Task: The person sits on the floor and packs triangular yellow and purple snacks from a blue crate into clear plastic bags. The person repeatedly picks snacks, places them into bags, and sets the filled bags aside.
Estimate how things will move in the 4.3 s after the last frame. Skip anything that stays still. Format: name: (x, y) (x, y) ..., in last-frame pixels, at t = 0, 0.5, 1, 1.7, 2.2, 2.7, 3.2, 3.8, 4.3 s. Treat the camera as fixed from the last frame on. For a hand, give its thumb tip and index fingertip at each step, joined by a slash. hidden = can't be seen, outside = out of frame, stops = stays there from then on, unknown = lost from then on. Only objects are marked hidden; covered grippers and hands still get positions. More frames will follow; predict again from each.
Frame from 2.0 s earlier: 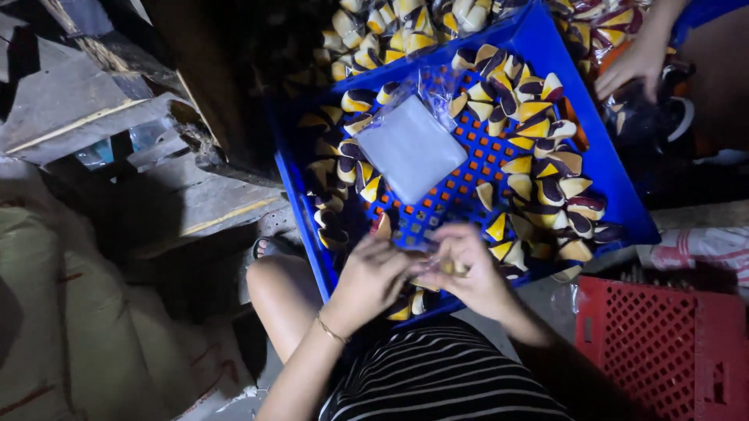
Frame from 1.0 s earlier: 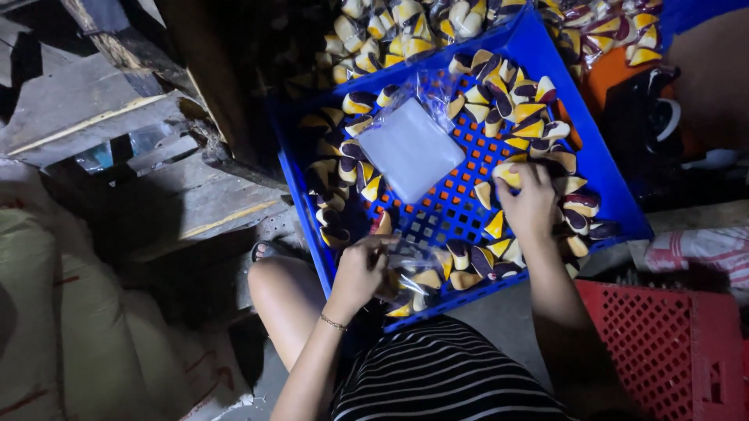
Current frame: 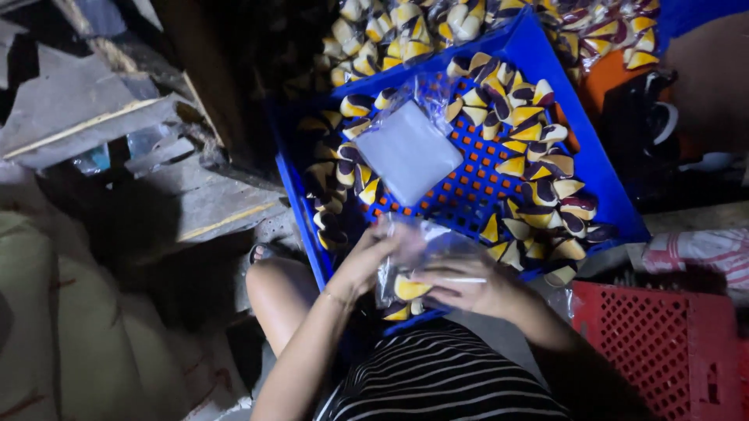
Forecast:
clear plastic bag: (421, 264) (388, 252) (372, 266) (377, 251) (397, 256) (376, 265) (380, 262) (406, 239) (398, 226)
yellow and purple triangular snacks: (410, 288) (375, 287) (357, 304) (381, 281) (400, 278) (361, 301) (368, 301) (403, 274) (408, 256)
yellow and purple triangular snacks: hidden hidden (448, 109) (432, 232) (377, 245) (335, 273) (341, 269) (378, 242) (368, 220)
yellow and purple triangular snacks: hidden hidden hidden hidden hidden (478, 159) (492, 138) (453, 221) (401, 219)
left hand: (414, 232)/(410, 227) (383, 249)/(379, 250) (365, 268)/(360, 267) (388, 250)/(379, 239) (399, 246)/(389, 240) (356, 276)/(359, 254) (363, 271)/(368, 249) (410, 241)/(390, 224) (412, 223)/(395, 208)
right hand: (423, 293)/(412, 274) (479, 171)/(496, 161) (452, 120)/(441, 101) (438, 243)/(445, 217) (408, 240)/(404, 215) (479, 159)/(485, 147) (481, 138)/(489, 124) (448, 227)/(448, 205) (449, 264)/(422, 225)

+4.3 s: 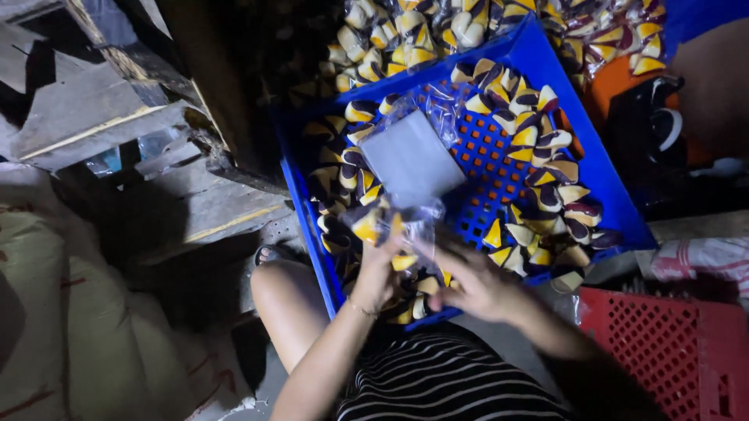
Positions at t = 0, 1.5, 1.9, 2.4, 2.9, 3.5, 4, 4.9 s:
clear plastic bag: hidden (444, 193) (423, 278) (406, 272) (422, 256) (380, 275) (399, 271) (437, 230)
left hand: (409, 229)/(393, 213) (435, 200)/(439, 192) (422, 231)/(416, 204) (404, 272)/(412, 264) (374, 277)/(375, 296) (351, 286)/(364, 278) (368, 287)/(379, 277) (448, 248)/(438, 220)
right hand: (445, 270)/(418, 231) (481, 196)/(482, 185) (444, 217)/(439, 209) (411, 266)/(416, 244) (457, 229)/(447, 231) (493, 175)/(486, 156) (491, 168)/(476, 142) (432, 264)/(429, 246)

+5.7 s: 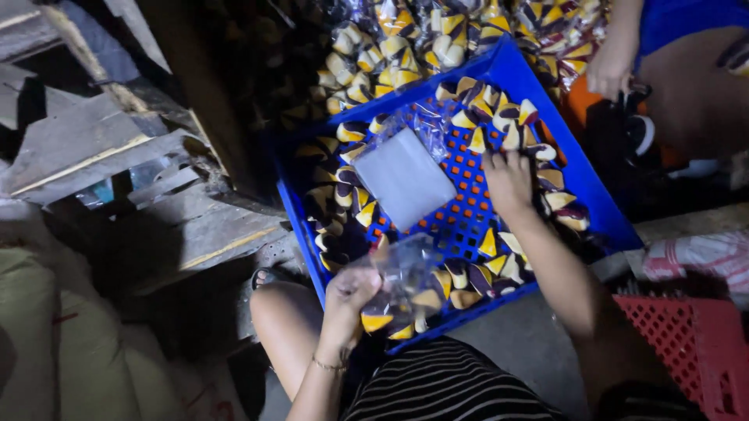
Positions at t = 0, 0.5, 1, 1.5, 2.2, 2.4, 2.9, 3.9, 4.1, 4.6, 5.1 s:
clear plastic bag: (396, 281) (375, 303) (368, 302) (361, 295) (358, 317) (323, 313) (357, 302) (360, 299) (360, 299) (356, 306) (365, 297)
yellow and purple triangular snacks: (376, 322) (363, 344) (358, 345) (356, 338) (363, 352) (322, 356) (351, 348) (355, 346) (354, 346) (348, 353) (358, 341)
yellow and purple triangular snacks: hidden hidden (457, 213) (456, 207) (334, 313) (285, 320) (320, 308) (323, 306) (322, 306) (317, 311) (325, 301)
yellow and purple triangular snacks: hidden hidden hidden hidden hidden hidden (468, 205) (460, 209) (461, 202) (444, 230) (452, 229)
left hand: (379, 281)/(379, 283) (365, 299)/(368, 302) (356, 300)/(356, 301) (349, 294)/(351, 295) (348, 316)/(342, 303) (300, 324)/(287, 304) (337, 310)/(340, 295) (342, 307)/(343, 291) (341, 308)/(344, 290) (335, 312)/(339, 295) (340, 303)/(346, 283)
right hand: (491, 178)/(482, 154) (468, 206)/(442, 190) (484, 162)/(454, 146) (449, 214)/(454, 201) (376, 275)/(372, 268) (378, 234)/(360, 229) (468, 190)/(469, 164) (461, 208)/(460, 185) (460, 194)/(464, 174) (494, 189)/(485, 175) (445, 242)/(449, 222)

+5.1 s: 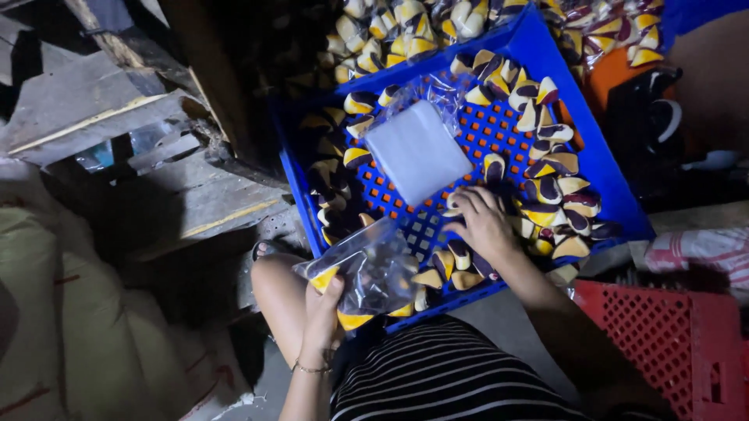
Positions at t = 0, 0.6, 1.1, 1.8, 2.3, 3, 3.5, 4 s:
clear plastic bag: (363, 275) (409, 243) (426, 205) (628, 80) hidden hidden hidden hidden
clear plastic bag: hidden hidden hidden (416, 159) (406, 224) (400, 239) (402, 227) (401, 213)
yellow and purple triangular snacks: (355, 318) (416, 275) (421, 240) hidden hidden hidden hidden hidden
yellow and purple triangular snacks: (323, 277) (382, 237) (382, 200) hidden hidden hidden hidden hidden
yellow and purple triangular snacks: (454, 208) (417, 251) (423, 209) hidden hidden hidden hidden hidden
left hand: (337, 280)/(344, 260) (414, 230)/(390, 221) (394, 188)/(401, 183) (409, 166)/(406, 163) (409, 221)/(406, 221) (385, 224)/(390, 219) (389, 214)/(393, 209) (368, 235)/(366, 233)
right hand: (447, 222)/(452, 201) (420, 250)/(415, 231) (456, 208)/(499, 168) (630, 86)/(643, 68) (412, 234)/(419, 207) (416, 217)/(415, 227) (421, 206)/(416, 201) (433, 203)/(437, 182)

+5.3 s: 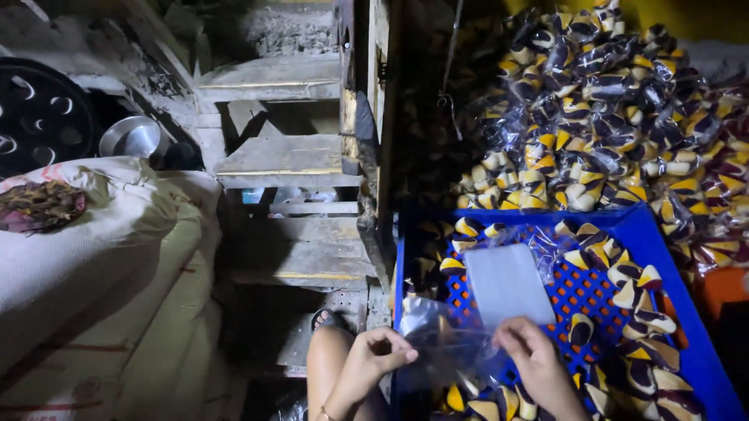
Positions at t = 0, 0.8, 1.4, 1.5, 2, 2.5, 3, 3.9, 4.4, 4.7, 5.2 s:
clear plastic bag: (451, 353) (480, 362) (464, 390) (463, 394) (453, 384) (459, 375) (457, 371) (452, 375) outside outside (228, 407)
yellow and purple triangular snacks: hidden hidden hidden hidden (559, 279) (560, 278) (555, 272) (547, 302) (541, 321) (480, 324) (387, 372)
left hand: (420, 358)/(409, 354) (476, 363)/(470, 359) (431, 362)/(445, 349) (432, 364)/(444, 357) (423, 364)/(427, 358) (422, 361)/(434, 354) (422, 358)/(441, 347) (420, 368)/(439, 350) outside/(340, 404) outside/(226, 420) outside
right hand: (501, 334)/(494, 339) (480, 375)/(492, 360) (534, 303)/(520, 286) (559, 233)/(577, 224) (567, 287)/(576, 294) (562, 276)/(567, 261) (554, 270)/(555, 267) (520, 331)/(516, 322) (531, 326)/(541, 307) (465, 322)/(483, 305) outside

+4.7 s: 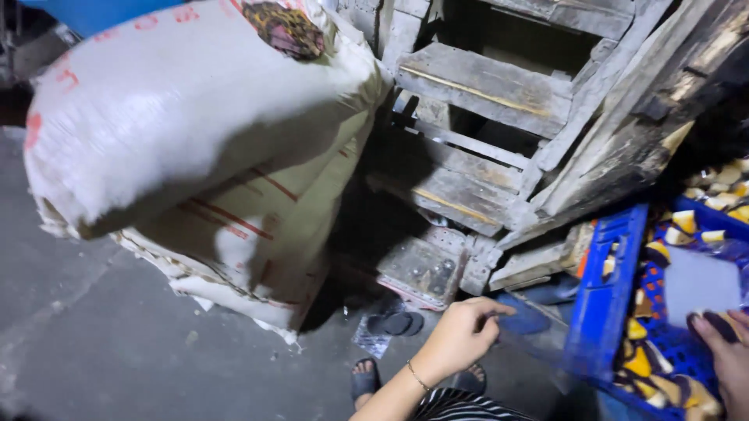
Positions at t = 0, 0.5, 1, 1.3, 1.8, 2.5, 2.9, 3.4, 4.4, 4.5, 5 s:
clear plastic bag: (541, 337) (438, 300) (448, 320) (460, 333) (467, 360) (480, 396) (468, 394) (474, 393) (626, 397) (625, 375) (654, 358)
yellow and purple triangular snacks: (714, 326) (603, 332) (496, 337) (432, 340) (441, 364) (444, 384) (437, 394) (441, 388) (581, 408) (590, 393) (624, 385)
left hand: (494, 321)/(516, 315) (459, 328)/(461, 321) (458, 356)/(471, 340) (468, 382)/(508, 365) (598, 347)/(652, 359) (501, 373)/(512, 326) (456, 344)/(460, 366) (468, 368)/(473, 361) (617, 386)/(605, 378) (621, 365)/(610, 354) (647, 346)/(635, 339)
right hand: (695, 318)/(716, 311) (473, 352)/(461, 335) (459, 352)/(458, 333) (456, 359)/(456, 340) (435, 377)/(436, 352) (438, 401)/(442, 369) (433, 413)/(434, 376) (453, 401)/(451, 377) outside/(632, 414) (706, 407)/(700, 394) outside

